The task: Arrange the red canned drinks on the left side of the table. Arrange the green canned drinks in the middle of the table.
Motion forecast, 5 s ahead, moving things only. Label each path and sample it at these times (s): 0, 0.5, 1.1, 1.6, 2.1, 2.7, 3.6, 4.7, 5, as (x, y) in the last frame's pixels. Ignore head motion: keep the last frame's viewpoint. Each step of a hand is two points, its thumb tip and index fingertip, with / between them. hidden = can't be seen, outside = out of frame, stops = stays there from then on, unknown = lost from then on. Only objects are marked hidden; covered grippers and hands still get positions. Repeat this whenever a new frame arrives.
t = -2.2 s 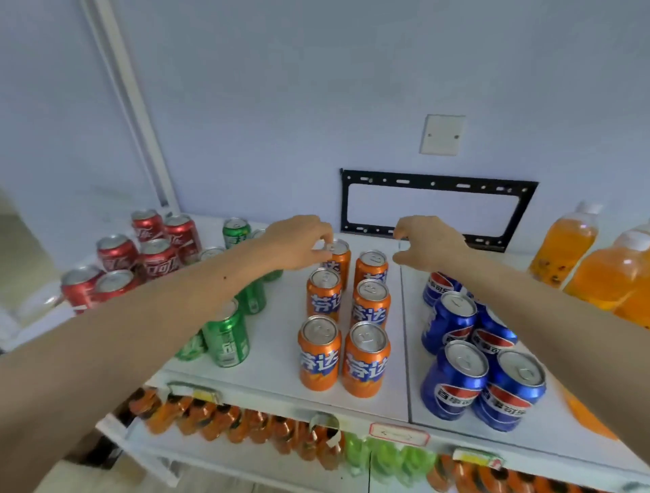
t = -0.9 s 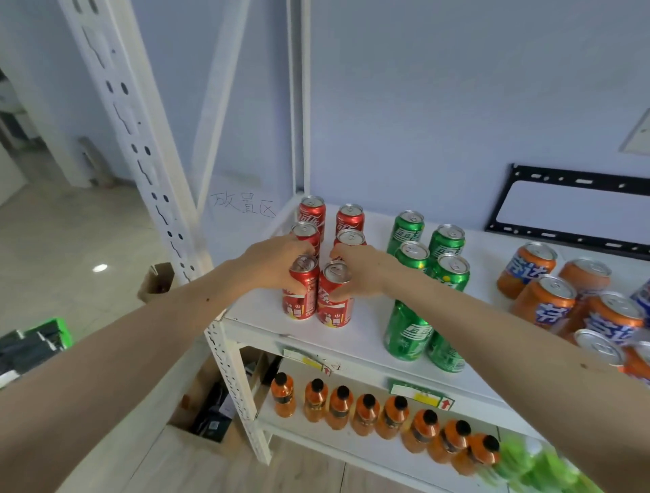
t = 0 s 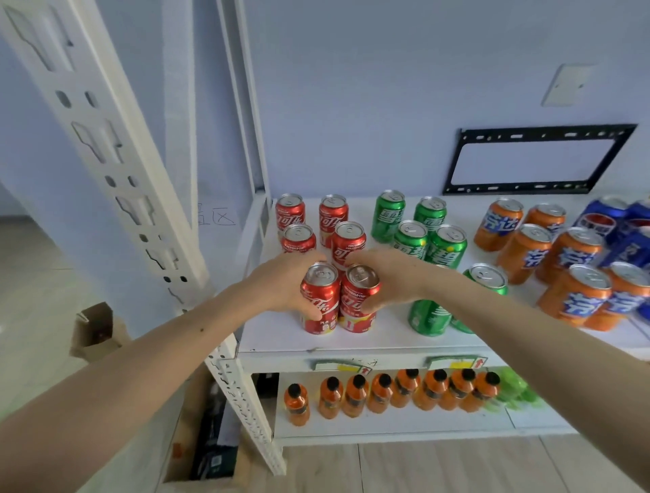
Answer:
red cola can: (299, 242) (299, 242) (299, 242) (301, 255) (324, 252) stops
red cola can: (348, 243) (348, 243) (348, 243) (349, 247) (360, 250) (366, 253) stops
red cola can: (290, 212) (290, 212) (290, 212) (290, 212) (290, 212) (290, 212) (317, 222) (325, 219) (335, 220)
red cola can: (333, 215) (333, 215) (333, 215) (333, 215) (333, 215) (333, 215) (347, 224) (353, 221) (352, 221)
left hand: (325, 316)/(332, 271) (331, 320)/(332, 269) (335, 323)/(327, 257) (318, 239)/(300, 212) (343, 246)/(331, 232) (318, 191)/(294, 175) (325, 232)/(319, 209) (331, 230)/(326, 199) (385, 209)/(379, 168)
right hand: (359, 310)/(345, 267) (372, 310)/(348, 271) (384, 313)/(348, 264) (350, 232)/(350, 202) (352, 251)/(348, 229) (356, 221)/(360, 203) (349, 223)/(335, 197) (356, 221)/(345, 187) (419, 218)/(415, 196)

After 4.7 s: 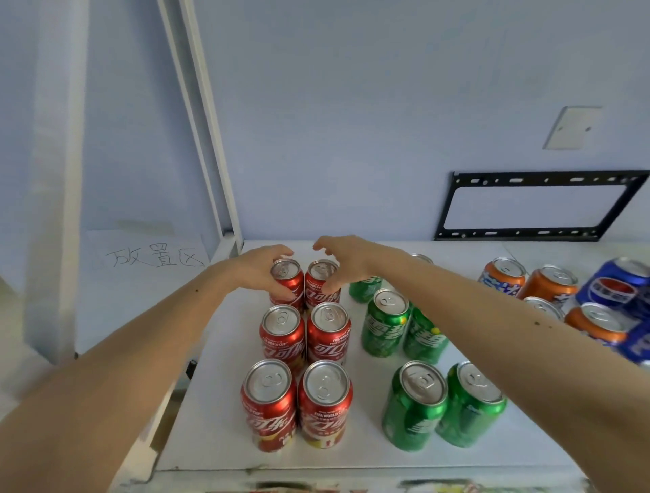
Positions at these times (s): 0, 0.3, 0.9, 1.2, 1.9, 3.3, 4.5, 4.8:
green soda can: (471, 404) (471, 404) (446, 394) (450, 393) (457, 395) (475, 399) stops
green soda can: (385, 322) (385, 322) (385, 322) (385, 322) (385, 322) (391, 325) (409, 335) (409, 334)
green soda can: (427, 335) (427, 335) (427, 335) (427, 335) (427, 335) (431, 331) (447, 332) (448, 332)
left hand: (293, 297)/(293, 254) (351, 286)/(347, 231) (435, 430)/(435, 359) (434, 428)/(430, 353) (440, 446)/(425, 362) (401, 334)/(398, 289) (419, 342)/(418, 307) (384, 277)/(373, 221)
right hand: (322, 289)/(313, 244) (393, 300)/(391, 267) (489, 423)/(449, 367) (472, 424)/(467, 371) (491, 426)/(448, 354) (427, 345)/(420, 300) (450, 339)/(430, 307) (439, 277)/(437, 243)

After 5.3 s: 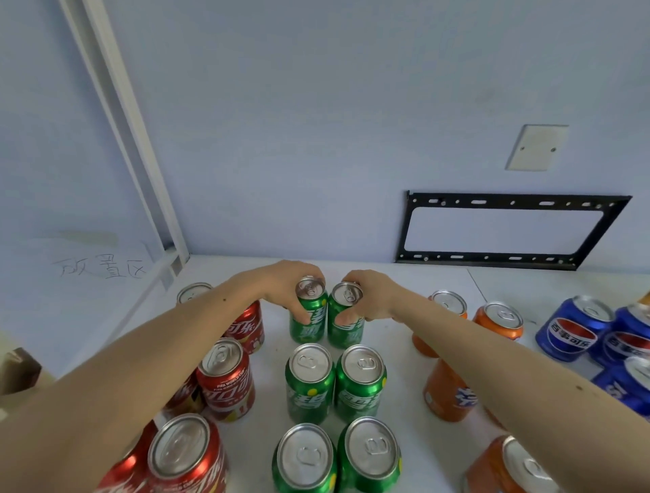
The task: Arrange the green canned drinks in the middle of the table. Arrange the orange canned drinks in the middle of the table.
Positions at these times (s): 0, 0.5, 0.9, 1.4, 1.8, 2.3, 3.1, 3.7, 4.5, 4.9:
orange Fanta can: (508, 470) (508, 470) (508, 470) (501, 477) (489, 476) (490, 486) outside stops
orange Fanta can: outside outside outside outside outside outside (561, 489) stops
orange Fanta can: (452, 391) (452, 391) (452, 391) (452, 391) (452, 391) (452, 391) (471, 388) (476, 399) (477, 394) (477, 394)
orange Fanta can: (498, 321) (498, 321) (498, 321) (498, 321) (498, 321) (498, 321) (498, 321) (498, 321) (474, 325) (477, 325)
left hand: (309, 322)/(323, 286) (315, 330)/(327, 293) (368, 314)/(386, 258) outside/(543, 448) outside/(527, 456) outside/(524, 450) (483, 406)/(481, 350) (485, 424)/(488, 362) (459, 324)/(446, 294) (469, 326)/(450, 285)
right hand: (338, 322)/(343, 288) (340, 324)/(345, 289) (410, 306)/(418, 271) outside/(559, 423) outside/(541, 434) outside/(535, 436) (526, 402)/(508, 351) (521, 408)/(498, 356) (475, 324)/(469, 300) (481, 321)/(477, 284)

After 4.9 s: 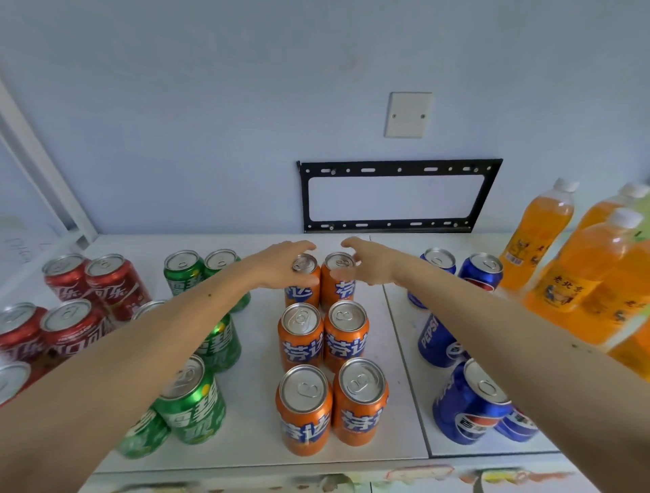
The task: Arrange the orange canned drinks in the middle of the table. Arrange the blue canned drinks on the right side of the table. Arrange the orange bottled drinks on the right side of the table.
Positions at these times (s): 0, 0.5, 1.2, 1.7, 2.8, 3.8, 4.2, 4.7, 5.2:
blue Pepsi can: (516, 422) (516, 422) (549, 418) (525, 395) stops
blue Pepsi can: (442, 340) (442, 340) (442, 340) (442, 340) (456, 333) (457, 326) stops
blue Pepsi can: (479, 271) (479, 271) (479, 271) (479, 271) (479, 271) (462, 276) stops
left hand: (320, 278)/(316, 244) (458, 341)/(467, 289) (507, 427)/(506, 364) (505, 334)/(480, 273) (480, 309)/(458, 271) (456, 274)/(426, 250) (440, 298)/(430, 258) (456, 286)/(443, 229) outside
right hand: (330, 272)/(341, 242) (494, 333)/(493, 308) (551, 428)/(513, 368) (539, 325)/(535, 279) (494, 295)/(486, 261) (463, 281)/(454, 246) (456, 273)/(456, 250) (483, 259)/(488, 221) outside

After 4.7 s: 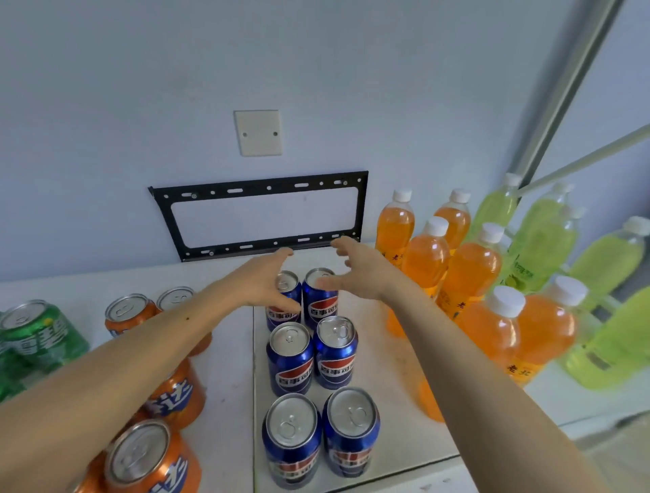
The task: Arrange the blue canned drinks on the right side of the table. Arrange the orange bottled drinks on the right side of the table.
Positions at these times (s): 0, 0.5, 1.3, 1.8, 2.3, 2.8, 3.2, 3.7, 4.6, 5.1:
orange soda bottle: (479, 346) (479, 346) (462, 355) (474, 361) stops
orange soda bottle: (538, 330) (538, 330) (532, 353) (534, 354) (529, 347) stops
orange soda bottle: (424, 264) (424, 264) (424, 264) (424, 264) (430, 265) (430, 278) (442, 279) (446, 266) stops
orange soda bottle: (453, 218) (453, 218) (453, 218) (453, 218) (453, 218) (453, 218) (453, 218) (453, 218) (445, 232) (440, 233)
left hand: (302, 309)/(295, 248) (475, 393)/(462, 288) (500, 420)/(461, 354) (497, 428)/(446, 343) (447, 284)/(422, 239) (442, 301)/(431, 265) (449, 307)/(444, 268) (423, 288)/(416, 243) (419, 250)/(414, 215) (421, 252)/(413, 214)
right hand: (315, 280)/(329, 237) (560, 270)/(560, 213) (535, 336)/(525, 302) (563, 328)/(533, 289) (484, 247)/(470, 236) (463, 250)/(464, 248) (468, 256)/(471, 251) (523, 211)/(502, 211) (434, 197)/(434, 210) (427, 201)/(428, 204)

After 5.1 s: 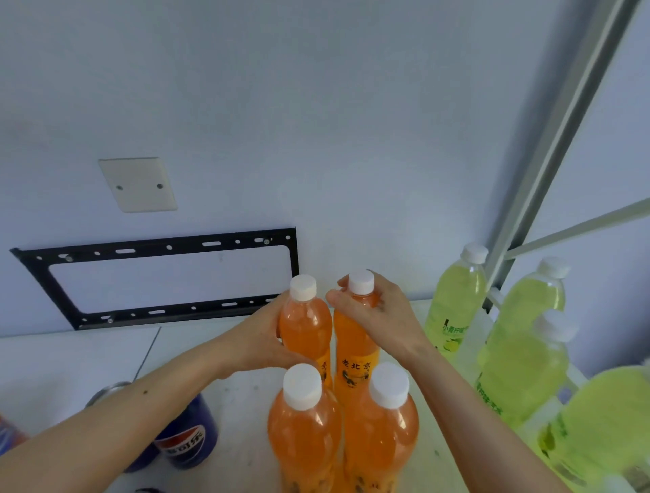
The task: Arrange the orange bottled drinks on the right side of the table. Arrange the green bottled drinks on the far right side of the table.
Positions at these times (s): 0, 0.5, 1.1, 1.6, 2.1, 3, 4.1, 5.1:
orange soda bottle: (356, 333) (372, 341) stops
green lime soda bottle: (520, 381) (520, 381) (520, 381) (520, 381) (520, 381) (523, 389) (538, 403) (558, 416)
green lime soda bottle: (630, 421) (630, 421) (630, 421) (630, 421) (630, 421) (637, 415) (639, 419) (645, 419)
left hand: (323, 363)/(323, 300) (309, 336)/(312, 265) outside outside outside (560, 389)/(498, 343) (539, 407)/(526, 375) (589, 446)/(541, 391)
right hand: (330, 291)/(339, 290) (420, 294)/(434, 276) outside outside outside (644, 373)/(612, 382) outside/(610, 386) outside/(605, 367)

